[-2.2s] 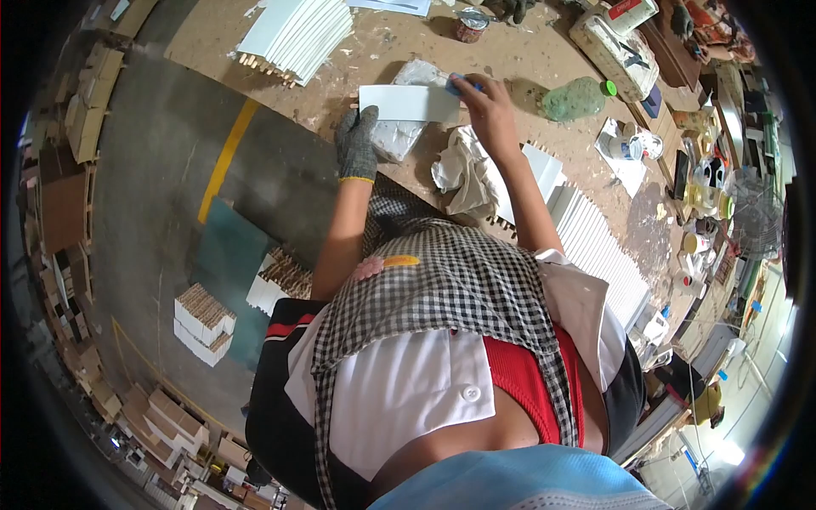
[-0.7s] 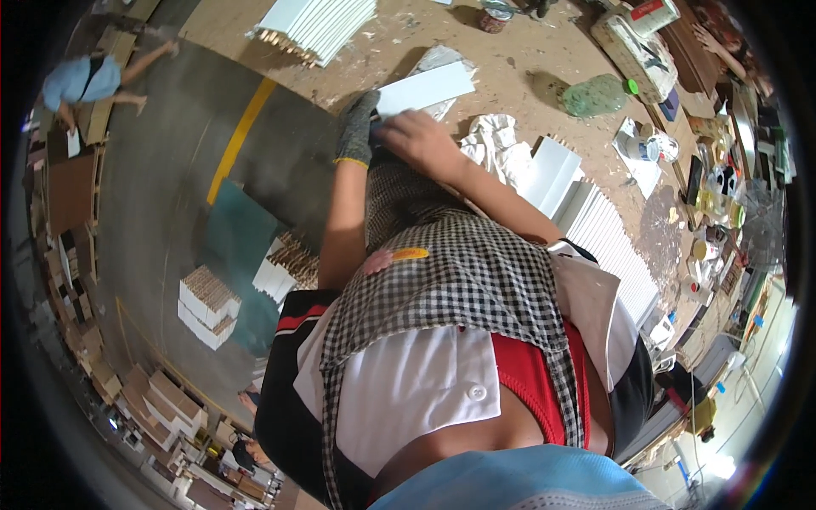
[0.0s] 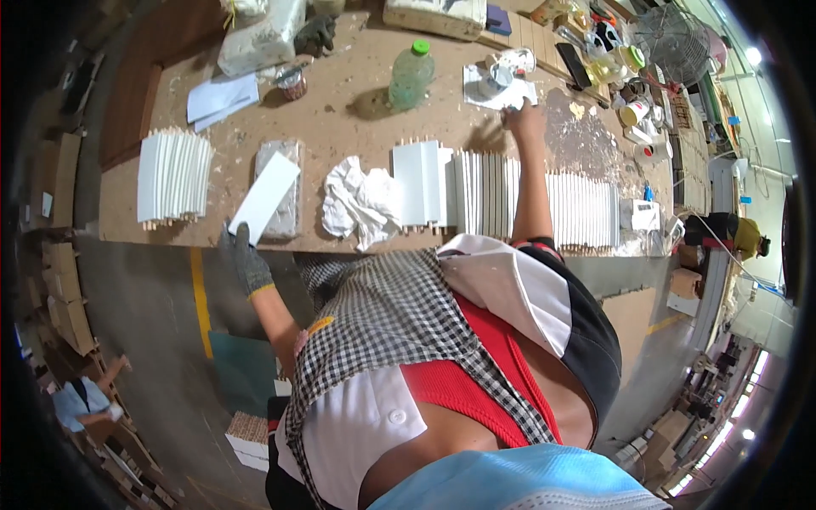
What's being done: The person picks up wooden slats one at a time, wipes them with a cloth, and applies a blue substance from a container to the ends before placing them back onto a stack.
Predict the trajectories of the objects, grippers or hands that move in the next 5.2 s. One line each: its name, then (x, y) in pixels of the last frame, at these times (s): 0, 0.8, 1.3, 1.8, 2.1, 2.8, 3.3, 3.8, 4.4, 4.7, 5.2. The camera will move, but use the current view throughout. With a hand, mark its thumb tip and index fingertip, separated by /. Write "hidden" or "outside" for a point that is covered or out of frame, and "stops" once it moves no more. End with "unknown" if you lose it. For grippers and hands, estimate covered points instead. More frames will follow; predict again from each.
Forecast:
white wooden slat with dowels: (264, 198) (258, 175) (273, 180) (278, 178) (136, 168) (155, 162) (160, 189) stops
white wooden slat with dowels: (409, 184) (409, 184) (409, 184) (409, 184) (409, 184) (409, 184) (409, 184) (423, 171) (290, 191) (288, 188) (274, 194)
white cloth: (361, 201) (245, 135) (261, 185) (350, 118) (361, 164) (359, 222) (424, 229) (452, 221) (423, 200) (337, 165) (322, 115)
small blue block: (509, 112) (525, 122) stops
left hand: (241, 226)/(230, 219) (239, 204)/(247, 188) (274, 204)/(265, 194) (264, 223)/(253, 203) (152, 219)/(139, 200) (178, 182)/(141, 172) (180, 182)/(142, 175) (452, 202)/(431, 165) (283, 189)/(297, 171) (278, 209)/(259, 194) (312, 223)/(264, 206)
right hand: (504, 108)/(519, 99) (260, 139)/(265, 122) (296, 204)/(283, 197) (362, 105)/(359, 104) (382, 140)/(379, 149) (375, 193)/(382, 208) (430, 218)/(441, 225) (450, 244)/(464, 250) (434, 181)/(439, 197) (352, 157)/(352, 150) (337, 127)/(343, 122)

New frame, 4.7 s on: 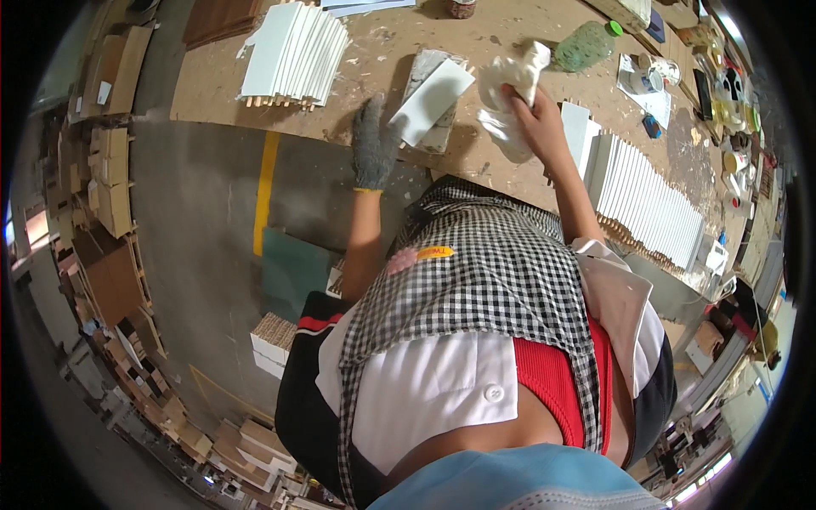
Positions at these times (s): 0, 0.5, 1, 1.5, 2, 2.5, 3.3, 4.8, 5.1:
white wooden slat with dowels: (431, 102) (424, 105) (434, 99) (486, 130) (509, 156) (453, 130) (424, 116) (412, 184) (399, 162)
white cloth: (510, 99) (486, 40) (506, 48) (595, 29) (656, 104) (582, 42) (426, 117) (536, 52) (526, 58)
green plastic bottle: (585, 46) (585, 46) (585, 46) (603, 76) (629, 68) (553, 63) (569, 63) stops
left hand: (397, 120)/(380, 98) (442, 146)/(385, 112) (439, 144)/(396, 108) (439, 167)/(400, 138) (453, 169)/(416, 137) (434, 174)/(397, 143) (430, 161)/(410, 141) (441, 144)/(424, 125) (430, 168)/(393, 145)
right hand: (508, 95)/(505, 88) (483, 58)/(488, 55) (511, 49)/(513, 42) (610, 47)/(617, 22) (652, 95)/(647, 83) (584, 63)/(597, 48) (435, 147)/(439, 135) (542, 32)/(540, 24) (541, 46)/(537, 46)

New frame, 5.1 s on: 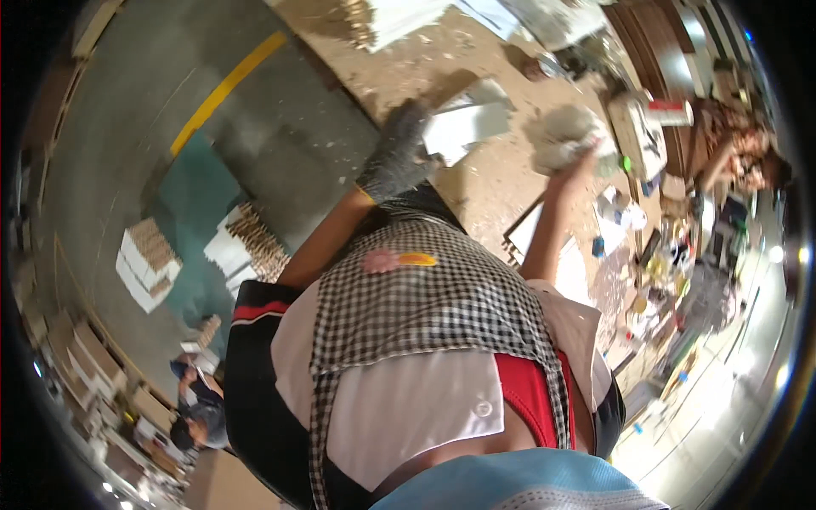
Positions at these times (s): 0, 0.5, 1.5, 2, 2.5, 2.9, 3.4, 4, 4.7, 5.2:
white wooden slat with dowels: (465, 126) (461, 127) (477, 117) (467, 122) (471, 122) (475, 123) (462, 130) (463, 120) (452, 112) (447, 111)
white cloth: (565, 136) (512, 125) (456, 127) (484, 117) (547, 126) (546, 137) (459, 127) (490, 101) (503, 210) (503, 210)
small blue block: (598, 246) (598, 246) (598, 246) (598, 246) (598, 246) (598, 246) (598, 246) (598, 246) (599, 246) (560, 198)
left hand: (436, 153)/(434, 111) (442, 156)/(421, 103) (437, 150)/(427, 102) (445, 150)/(424, 98) (450, 159)/(421, 97) (447, 155)/(440, 110) (421, 130)/(434, 134) (420, 100)/(452, 122) (424, 108)/(442, 116) (413, 105)/(423, 109)
right hand: (586, 139)/(577, 136) (487, 150)/(488, 132) (432, 157)/(427, 131) (459, 133)/(465, 117) (555, 119)/(546, 120) (547, 141)/(547, 137) (465, 145)/(450, 115) (493, 109)/(493, 100) (585, 224)/(586, 220) (561, 209)/(568, 194)

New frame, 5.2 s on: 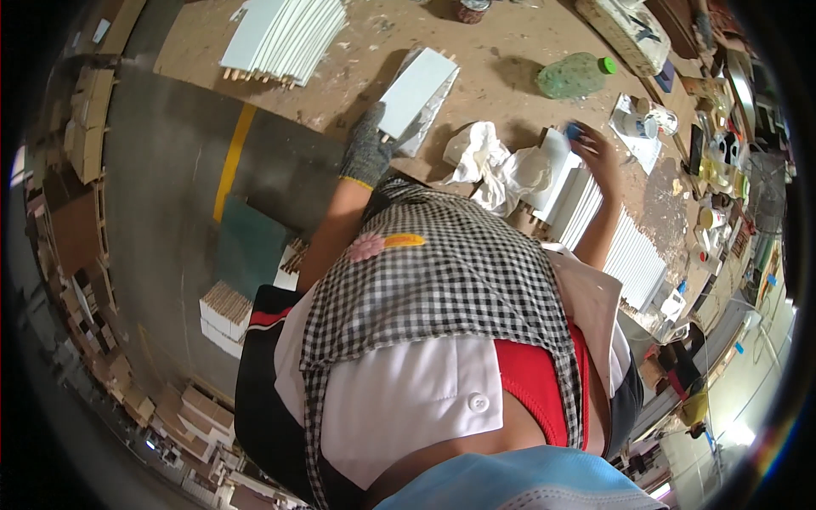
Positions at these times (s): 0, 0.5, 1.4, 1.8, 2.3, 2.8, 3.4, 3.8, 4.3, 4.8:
white wooden slat with dowels: (416, 93) (432, 85) (439, 86) (432, 86) (430, 84) (435, 81) (422, 90) (425, 87) stops
small blue block: (574, 131) (427, 117) (437, 118) (466, 87) (438, 92) (431, 117) (462, 96) (377, 104) (378, 101) (468, 38)
left hand: (378, 103)/(394, 101) (392, 97)/(403, 96) (402, 95)/(411, 97) (389, 90)/(407, 93) (373, 93)/(408, 92) (393, 92)/(417, 91) (408, 137)/(360, 97) (374, 108)/(384, 98) (392, 118)/(389, 102) (417, 123)/(396, 103)
right hand: (575, 143)/(578, 124) (445, 136)/(429, 109) (452, 134)/(430, 113) (474, 100)/(465, 81) (449, 110)/(442, 83) (456, 135)/(430, 118) (470, 108)/(468, 85) (389, 96)/(370, 90) (392, 95)/(378, 90) (473, 44)/(466, 31)

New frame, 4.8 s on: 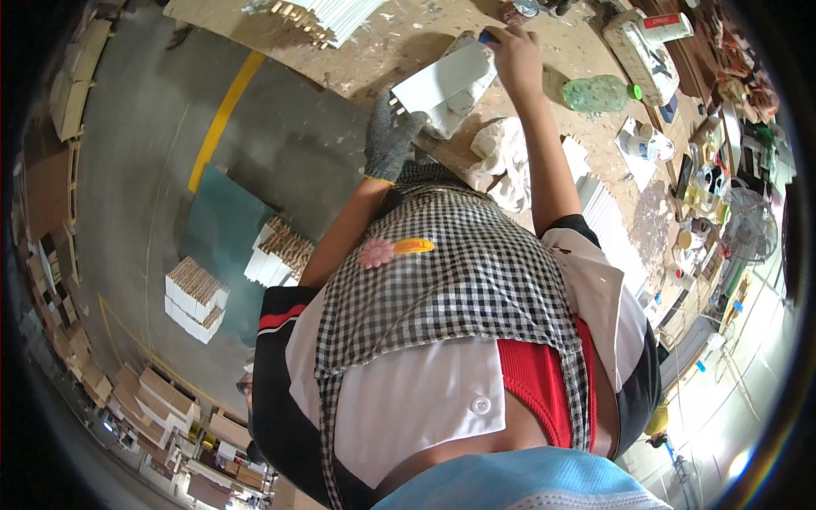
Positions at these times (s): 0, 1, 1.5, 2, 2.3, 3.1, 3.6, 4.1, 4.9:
white wooden slat with dowels: (442, 79) outside outside outside stops
white wooden slat with dowels: (570, 162) (570, 162) (570, 162) (563, 176) (586, 171) (473, 77) stops
white cloth: (501, 161) (501, 161) (501, 161) (501, 161) (507, 170) (514, 147) (455, 99) (579, 108) (630, 129)
small blue block: (488, 37) (537, 121) (621, 173) (629, 171) stops
green plastic bottle: (599, 93) (599, 93) (599, 93) (599, 93) (599, 93) (599, 93) (599, 93) (599, 93) (622, 93)
left hand: (424, 114)/(403, 91) outside (288, 5)/outside (460, 108)/(468, 74) (493, 189)/(504, 163) (438, 112)/(414, 77) (444, 123)/(410, 75) (442, 122)/(409, 77) (430, 119)/(403, 73)
right hand: (490, 42)/(485, 28) (537, 132)/(544, 116) (613, 168)/(619, 171) (557, 153)/(570, 151) (561, 141)/(575, 135) (520, 140)/(525, 118) (454, 113)/(441, 86) (598, 83)/(606, 81) (661, 124)/(664, 124)

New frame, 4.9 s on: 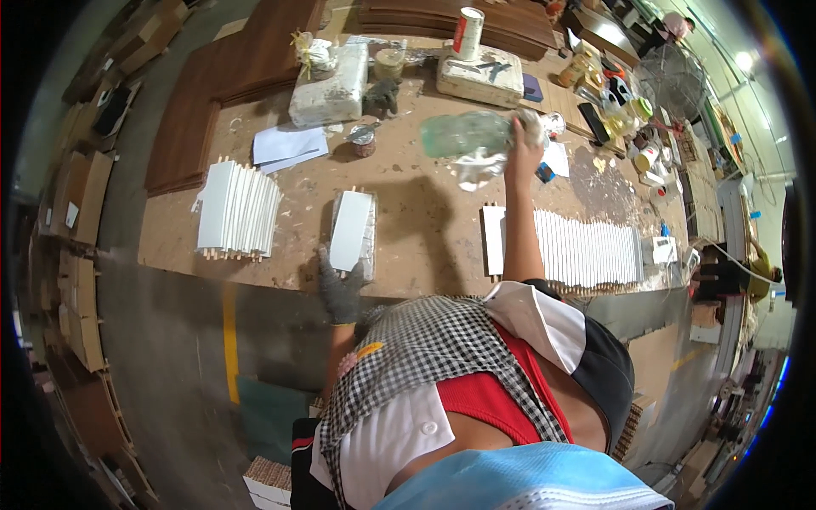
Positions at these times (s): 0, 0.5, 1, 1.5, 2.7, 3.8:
white cloth: (500, 150) (476, 175) (445, 190) (378, 237) (390, 212) (410, 198)
green plastic bottle: (469, 134) (448, 161) stops
left hand: (359, 265)/(323, 246) (363, 272)/(332, 257) (355, 265)/(340, 252) (366, 262)/(339, 247) (344, 265)/(335, 256) (342, 259)/(342, 253)
right hand: (510, 125)/(515, 120) (487, 144)/(492, 139) (429, 187)/(431, 168) (377, 251)/(355, 232) (385, 217)/(376, 202) (410, 173)/(408, 169)

